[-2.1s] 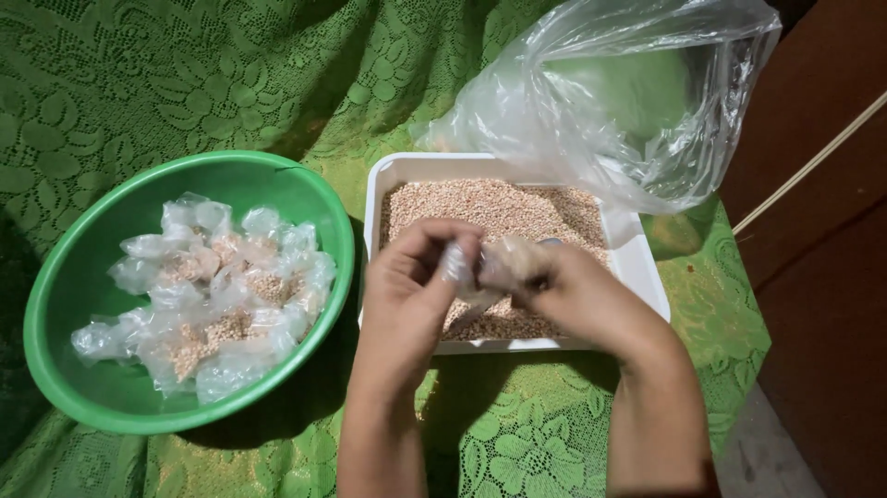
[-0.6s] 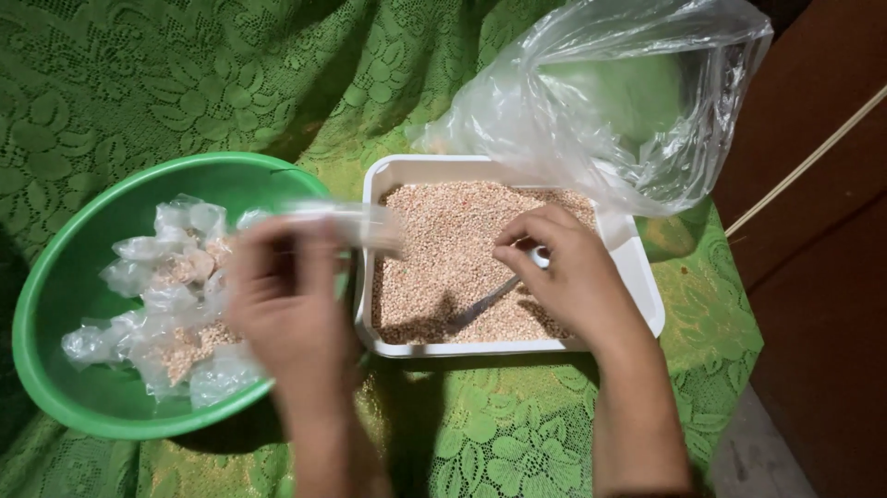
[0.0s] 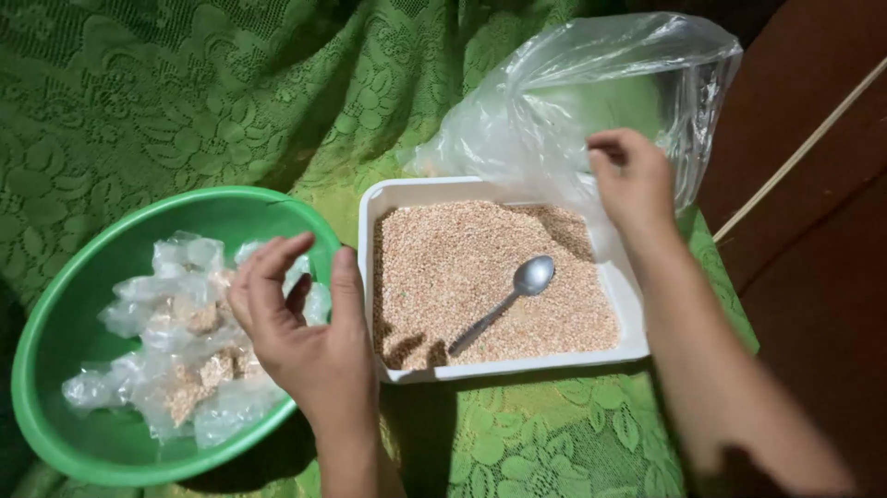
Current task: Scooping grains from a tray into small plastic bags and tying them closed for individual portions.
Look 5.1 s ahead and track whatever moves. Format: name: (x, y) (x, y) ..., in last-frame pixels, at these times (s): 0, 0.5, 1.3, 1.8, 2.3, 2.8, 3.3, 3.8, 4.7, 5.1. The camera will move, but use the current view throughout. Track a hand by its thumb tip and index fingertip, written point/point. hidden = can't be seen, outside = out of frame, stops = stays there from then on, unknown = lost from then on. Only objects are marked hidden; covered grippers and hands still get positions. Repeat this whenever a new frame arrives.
small clear plastic bag: hidden hidden hidden hidden (492, 260) (503, 262) (493, 260) (486, 258) (476, 264) (461, 271)
bunch of empty small plastic bags: hidden hidden (727, 121) (440, 245) (459, 229) stops
large clear plastic bag: (589, 118) (594, 118) (614, 118) (598, 123) stops
left hand: (342, 259)/(313, 246) (324, 261)/(301, 251) (289, 273)/(269, 264) (285, 266)/(267, 256) (283, 265)/(267, 255) (492, 279)/(500, 269) (410, 269)/(409, 257) (377, 255)/(366, 244) (481, 270)/(471, 249) (446, 251)/(450, 252)
right hand: (593, 161)/(588, 145) (561, 130)/(562, 132) (760, 107)/(786, 7) (431, 249)/(422, 193) (495, 275)/(483, 253) (521, 256)/(504, 240) (594, 250)/(584, 239) (601, 262)/(597, 260) (480, 269)/(478, 257) (479, 308)/(476, 299)

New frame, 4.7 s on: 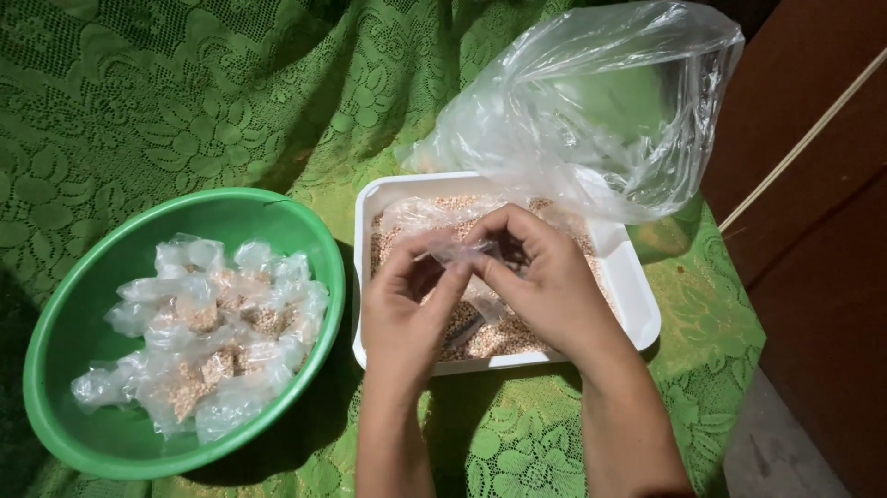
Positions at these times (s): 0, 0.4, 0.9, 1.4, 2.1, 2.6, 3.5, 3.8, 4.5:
metal spoon: (468, 329) (468, 329) (468, 329) (468, 329) (523, 276) (591, 237) (543, 264) (572, 243) (517, 238)
small clear plastic bag: (464, 259) (449, 266) (367, 304) (380, 312) (397, 320) stops
left hand: (468, 265)/(459, 244) (433, 246)/(437, 247) (308, 284)/(282, 258) unknown
right hand: (469, 264)/(467, 252) (470, 302)/(466, 294) (467, 303)/(459, 306) (479, 296)/(470, 277) (498, 329)/(487, 309) (618, 204)/(608, 213) (573, 224)/(554, 242) (613, 202)/(590, 216) (561, 219)/(539, 223)

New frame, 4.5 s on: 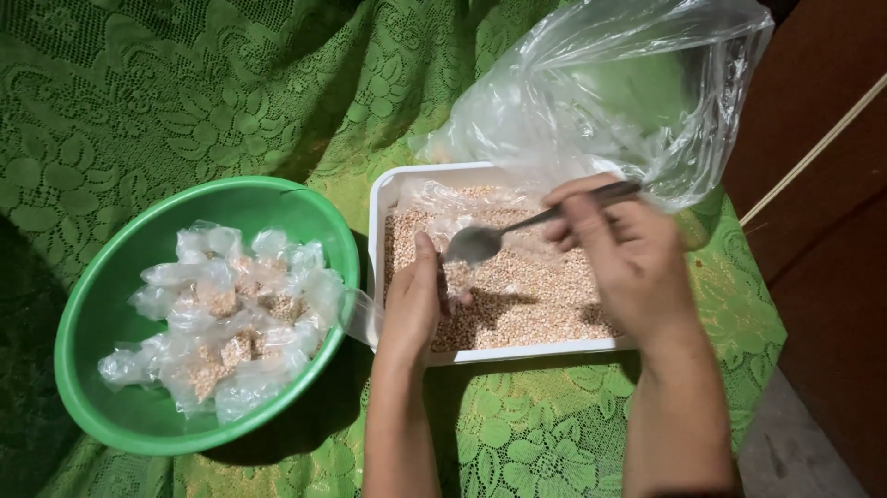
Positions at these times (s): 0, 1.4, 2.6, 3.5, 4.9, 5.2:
metal spoon: (529, 223) (577, 229) (556, 321) stops
small clear plastic bag: (402, 307) (407, 308) (480, 286) (578, 245) (540, 260) (543, 263)
left hand: (425, 241)/(467, 281) (434, 241)/(477, 289) (472, 236)/(508, 261) (550, 301)/(521, 244) (550, 276)/(544, 238) (542, 268)/(543, 255)
right hand: (575, 207)/(552, 212) (643, 175)/(611, 196) (604, 211)/(627, 173) (700, 165)/(720, 172) (587, 223)/(580, 216) (622, 211)/(620, 209)

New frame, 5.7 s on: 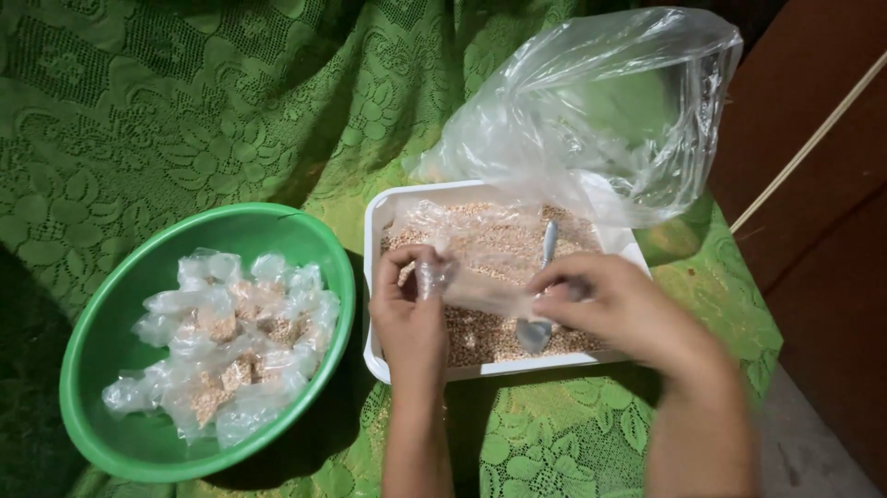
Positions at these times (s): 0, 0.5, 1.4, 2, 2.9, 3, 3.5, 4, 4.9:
small clear plastic bag: (468, 288) (481, 283) (468, 276) (472, 263) (270, 307) (265, 304) (236, 291) stops
left hand: (439, 260)/(437, 256) (493, 279)/(483, 274) (480, 273)/(480, 260) (474, 270)/(476, 294) (213, 290)/(179, 300) (252, 276)/(199, 281) (470, 266)/(470, 251) (479, 282)/(468, 250) (443, 261)/(446, 245)
right hand: (542, 312)/(530, 295) (498, 266)/(498, 238) (479, 291)/(478, 290) (486, 267)/(487, 259) (484, 293)/(480, 279) (484, 297)/(482, 281) (516, 275)/(514, 256) (491, 303)/(477, 248) (518, 255)/(511, 256)

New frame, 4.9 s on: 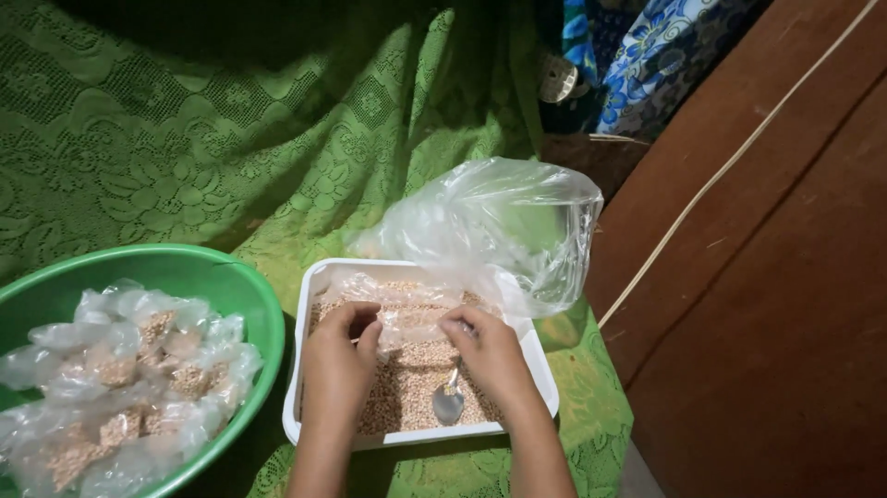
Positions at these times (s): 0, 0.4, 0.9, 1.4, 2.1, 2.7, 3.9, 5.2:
metal spoon: (452, 385) (452, 385) (452, 385) (452, 385) (462, 365) (482, 346) (432, 348) (473, 311)
small clear plastic bag: (412, 326) (420, 332) (440, 323) (454, 317) (382, 344) (367, 366) (375, 358) (392, 377)
left hand: (376, 323)/(380, 308) (431, 334)/(426, 309) (423, 344)/(420, 341) (446, 336)/(452, 327) (379, 290)/(395, 303) (369, 294)/(374, 300) (386, 295)/(396, 338) (400, 311)/(407, 359)
right hand: (444, 323)/(437, 324) (427, 338)/(421, 330) (477, 302)/(477, 293) (473, 294)/(468, 293) (458, 360)/(464, 316) (499, 315)/(490, 317) (448, 313)/(444, 346) (517, 277)/(493, 299)

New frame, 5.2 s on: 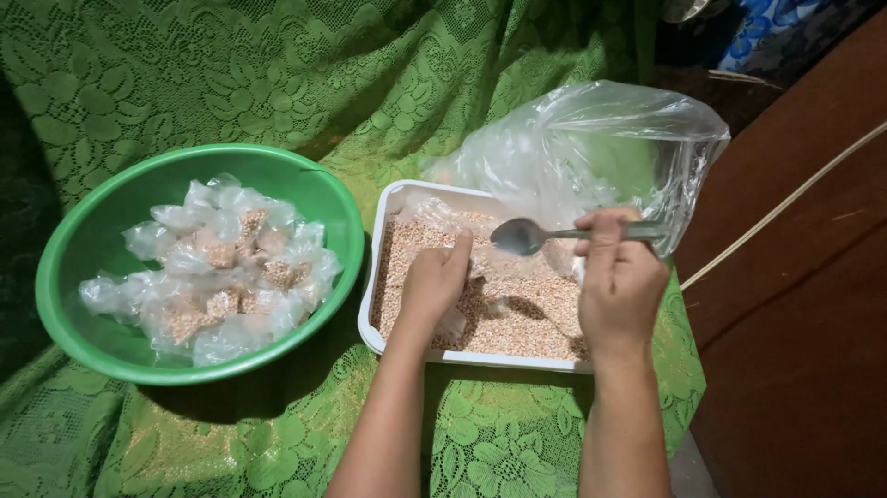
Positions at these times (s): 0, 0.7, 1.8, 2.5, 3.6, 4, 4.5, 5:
metal spoon: (568, 234) (568, 277) (546, 257) (537, 278) (563, 288) (564, 279) (588, 291) (608, 252)
left hand: (471, 241)/(471, 290) (477, 223)/(485, 259) (452, 226)/(461, 267) (460, 230)/(465, 279) (464, 223)/(469, 265) (461, 224)/(470, 266) (461, 223)/(472, 271) (473, 232)/(481, 282)
right hand: (611, 212)/(576, 236) (609, 247)/(580, 264) (567, 250)/(553, 280) (564, 257)/(544, 270) (580, 268)/(572, 301) (587, 259)/(573, 280) (585, 256)/(568, 273) (661, 228)/(622, 238)

